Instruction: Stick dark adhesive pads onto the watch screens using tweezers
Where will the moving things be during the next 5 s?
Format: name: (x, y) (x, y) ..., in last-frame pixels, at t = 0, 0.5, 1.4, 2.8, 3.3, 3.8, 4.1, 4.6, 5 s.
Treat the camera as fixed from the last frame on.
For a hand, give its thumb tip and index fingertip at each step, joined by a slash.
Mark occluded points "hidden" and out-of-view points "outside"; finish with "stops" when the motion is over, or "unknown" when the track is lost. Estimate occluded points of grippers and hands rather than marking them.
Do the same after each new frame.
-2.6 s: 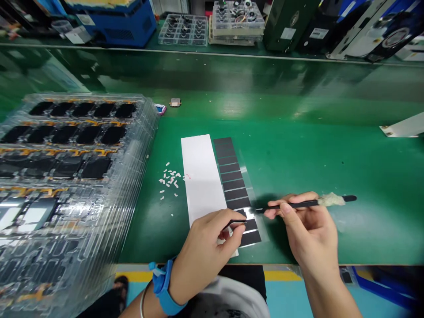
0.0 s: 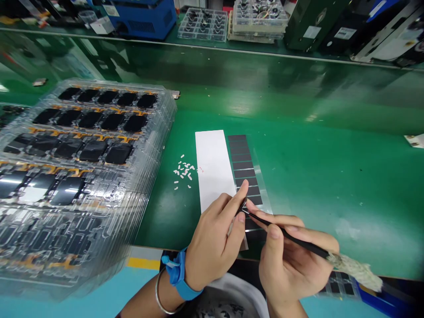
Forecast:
black tweezers with taped handle: (313, 248) (313, 252) (315, 254) (277, 89) (275, 110) (271, 140) (241, 228) (229, 237) (226, 232)
watch screen with orange flex cable: (241, 208) (242, 207) (243, 210) (297, 57) (268, 77) stops
watch screen with orange flex cable: hidden hidden hidden outside outside (70, 241) (203, 209) (205, 212) (207, 212)
right hand: (271, 226)/(291, 234) (269, 229)/(294, 237) (268, 231)/(290, 237) (278, 69)/(275, 79) unknown

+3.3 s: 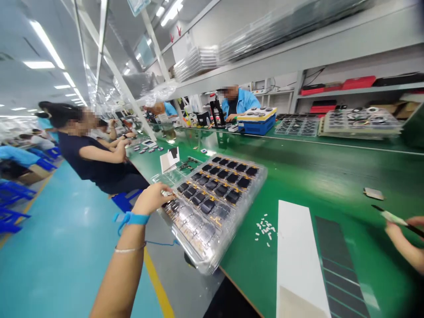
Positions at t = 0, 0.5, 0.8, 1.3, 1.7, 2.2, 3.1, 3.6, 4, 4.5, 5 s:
black tweezers with taped handle: (388, 212) (382, 243) outside outside (312, 315) (318, 271) (302, 290) (323, 274) (285, 233) (330, 274) (326, 276)
watch screen with orange flex cable: (166, 194) (207, 233) (280, 275) (281, 281) (282, 284) (289, 296) (274, 261) (277, 272) (286, 283) (282, 273) (279, 274)
left hand: (177, 192)/(172, 193) (208, 222)/(212, 232) (294, 273)/(295, 285) (295, 278)/(297, 287) (297, 284)/(299, 292) (301, 295)/(304, 304) (282, 255)/(285, 261) (291, 269)/(294, 277) (296, 276)/(295, 283) (288, 267)/(283, 270) (284, 265)/(281, 271)

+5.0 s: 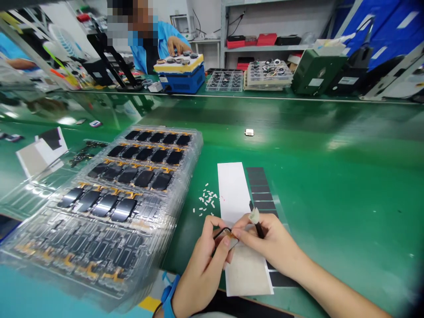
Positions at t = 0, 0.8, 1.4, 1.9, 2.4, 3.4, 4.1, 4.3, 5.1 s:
black tweezers with taped handle: (258, 227) (262, 231) (273, 202) (314, 251) (310, 248) (312, 270) (310, 267) (311, 267) (350, 255)
watch screen with orange flex cable: (225, 237) (226, 237) (229, 238) (256, 284) (251, 271) (242, 244) (241, 244) (241, 245) (264, 263)
left hand: (225, 234)/(225, 237) (227, 233)/(228, 237) (230, 237)/(232, 238) (245, 287)/(261, 294) (256, 290)/(265, 297) (236, 234)/(243, 237) (237, 235)/(244, 241) (236, 235)/(243, 242) (266, 264)/(272, 265)
right hand: (230, 233)/(233, 242) (233, 231)/(235, 242) (263, 203)/(262, 222) (283, 247)/(282, 247) (283, 249)/(283, 250) (278, 254)/(286, 259) (277, 252)/(284, 257) (276, 253)/(282, 257) (313, 250)/(321, 245)

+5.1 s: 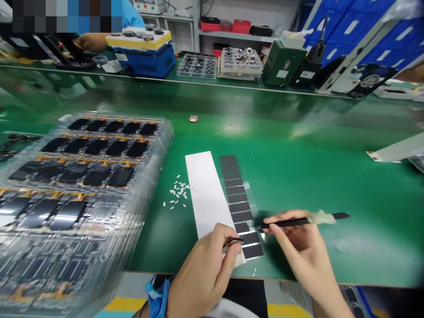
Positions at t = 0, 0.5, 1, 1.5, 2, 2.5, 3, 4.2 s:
black tweezers with taped handle: (299, 222) (288, 219) (302, 220) (310, 246) (311, 258) (303, 257) (299, 256) (298, 259)
watch screen with orange flex cable: (233, 242) (241, 242) (234, 237) (230, 231) (227, 234) (231, 224) stops
left hand: (234, 242)/(239, 242) (245, 243)/(248, 242) (240, 237)/(245, 238) (237, 232)/(248, 219) (233, 233)/(246, 224) (235, 231)/(242, 201) stops
right hand: (273, 223)/(279, 217) (265, 225)/(271, 222) (275, 220)/(283, 218) (271, 237)/(286, 242) (266, 243)/(282, 249) (260, 237)/(276, 245) (256, 239)/(274, 244) (254, 239)/(270, 244)

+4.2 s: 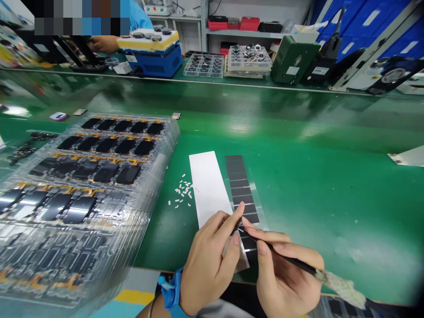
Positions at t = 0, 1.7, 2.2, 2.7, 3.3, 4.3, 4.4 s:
black tweezers with taped handle: (308, 269) hidden hidden (253, 265) (252, 252) (242, 247) (244, 244)
watch screen with orange flex cable: (237, 226) hidden (214, 120) stops
watch screen with orange flex cable: (80, 208) (80, 208) (78, 206) (217, 244) (215, 229) (217, 224) (218, 224)
left hand: (237, 233)/(248, 204) (32, 221)/(45, 208) (65, 207)/(75, 212) (209, 242)/(215, 250) (218, 227)/(224, 236) (221, 222)/(228, 226) (222, 223)/(228, 228)

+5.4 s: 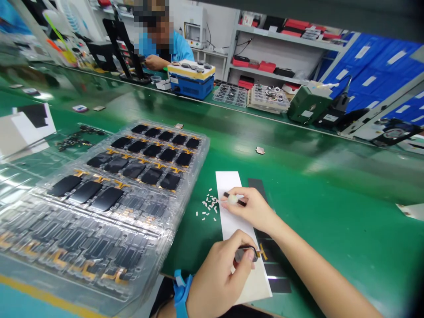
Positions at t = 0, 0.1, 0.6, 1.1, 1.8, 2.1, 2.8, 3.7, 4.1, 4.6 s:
black tweezers with taped handle: (241, 202) (257, 210) (273, 233) (274, 239) (292, 251) (290, 250) (321, 285) (322, 293) (351, 281) (326, 266)
watch screen with orange flex cable: (245, 254) (239, 247) (233, 239) (236, 240) (250, 292) (249, 281) (247, 258) (248, 254) (249, 257) (266, 261)
left hand: (252, 249)/(256, 257) (246, 239)/(245, 248) (238, 234)/(237, 240) (238, 238)/(235, 239) (243, 291)/(250, 299) (248, 294)/(250, 300) (245, 245)/(247, 247) (246, 245)/(248, 250) (257, 252)/(249, 253) (269, 260)/(271, 264)
right hand: (224, 203)/(224, 206) (230, 211)/(235, 216) (243, 235)/(244, 244) (242, 237)/(247, 248) (268, 254)/(268, 253) (265, 252)/(266, 253) (286, 270)/(295, 274) (280, 268)/(289, 273) (306, 260)/(316, 263) (296, 262)/(296, 260)

